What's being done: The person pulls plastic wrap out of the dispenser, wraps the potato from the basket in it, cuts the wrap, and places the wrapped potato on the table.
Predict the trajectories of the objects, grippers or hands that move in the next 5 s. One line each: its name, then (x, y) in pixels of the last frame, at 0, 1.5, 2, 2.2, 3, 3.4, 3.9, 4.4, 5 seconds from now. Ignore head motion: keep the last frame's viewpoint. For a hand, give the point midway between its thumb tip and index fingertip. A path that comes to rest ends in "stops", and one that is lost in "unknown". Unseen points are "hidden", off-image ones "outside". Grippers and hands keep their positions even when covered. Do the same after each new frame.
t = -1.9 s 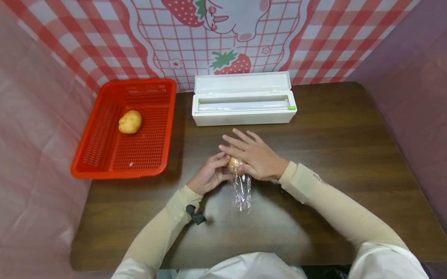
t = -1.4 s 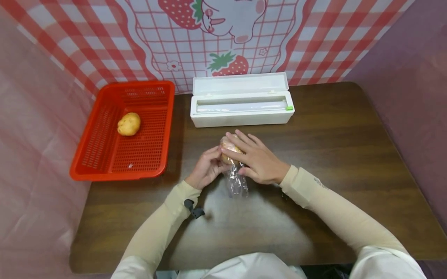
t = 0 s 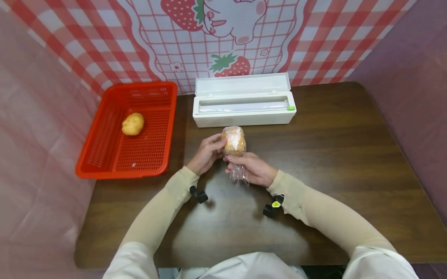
plastic-wrapped potato: (234, 141) (234, 146) (234, 149) (235, 150) (240, 158) stops
left hand: (232, 138) (233, 145) (235, 146) (235, 147) (240, 154) stops
right hand: (230, 159) (240, 152) (243, 153) (244, 147) (239, 155) (241, 153) (241, 151) (244, 147) (245, 148)

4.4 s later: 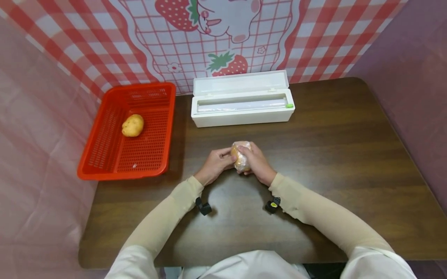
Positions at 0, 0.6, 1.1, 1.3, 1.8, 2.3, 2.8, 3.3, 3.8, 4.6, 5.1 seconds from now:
plastic-wrapped potato: (242, 156) (242, 156) (243, 155) (243, 154) (241, 151) (242, 149) (252, 142) (273, 130) (291, 125) (309, 109) (314, 103)
left hand: (241, 152) (242, 152) (240, 147) (241, 147) (238, 142) (236, 139) (236, 142) (236, 144) (235, 146) (236, 150) (243, 160)
right hand: (243, 145) (244, 146) (245, 145) (245, 145) (248, 140) (250, 141) (261, 135) (281, 124) (300, 119) (319, 103) (323, 99)

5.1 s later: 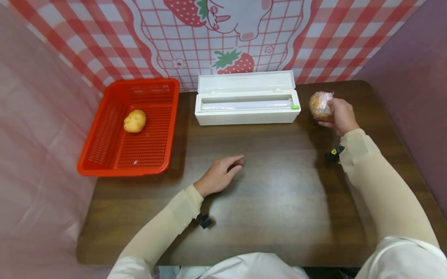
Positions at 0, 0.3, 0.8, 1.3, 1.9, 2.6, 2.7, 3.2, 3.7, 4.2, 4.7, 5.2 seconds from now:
left hand: (247, 161) (245, 167) (242, 167) (241, 169) (243, 167) (229, 131) (225, 126) (216, 108) (216, 108) (210, 106) (207, 103) (206, 98)
right hand: (330, 101) (328, 99) (326, 100) (325, 100) (332, 95) (293, 107) (292, 109) (291, 108) (293, 103) (292, 100) (294, 99) (296, 93)

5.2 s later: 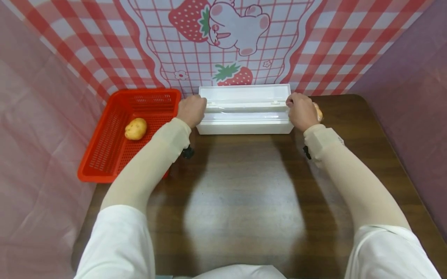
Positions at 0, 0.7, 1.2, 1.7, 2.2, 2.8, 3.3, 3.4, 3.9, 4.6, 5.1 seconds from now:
clear plastic wrap sheet: (246, 112) (247, 109) (247, 107) (247, 105) (248, 103) (248, 101) (248, 97) (248, 96) (249, 93) (250, 90) (249, 86)
left hand: (206, 108) (206, 104) (205, 100) (205, 96) (203, 91) (202, 87) (201, 82) (202, 80) (200, 75) (196, 69) (195, 63)
right hand: (292, 104) (295, 100) (296, 97) (299, 93) (302, 90) (303, 84) (304, 78) (305, 77) (308, 73) (310, 65) (314, 58)

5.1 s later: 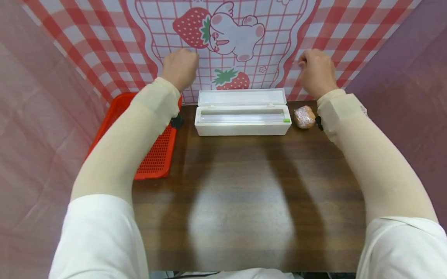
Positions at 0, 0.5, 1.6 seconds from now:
left hand: (196, 67) (196, 60) (195, 49)
right hand: (305, 64) (308, 57) (312, 46)

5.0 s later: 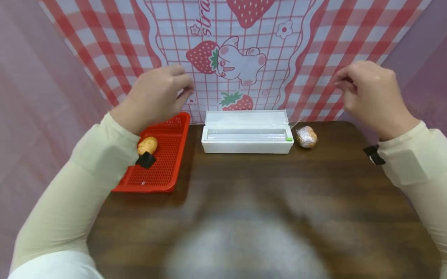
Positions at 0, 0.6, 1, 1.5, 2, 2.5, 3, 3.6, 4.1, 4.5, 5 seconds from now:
clear plastic wrap sheet: hidden (255, 176) (251, 186) stops

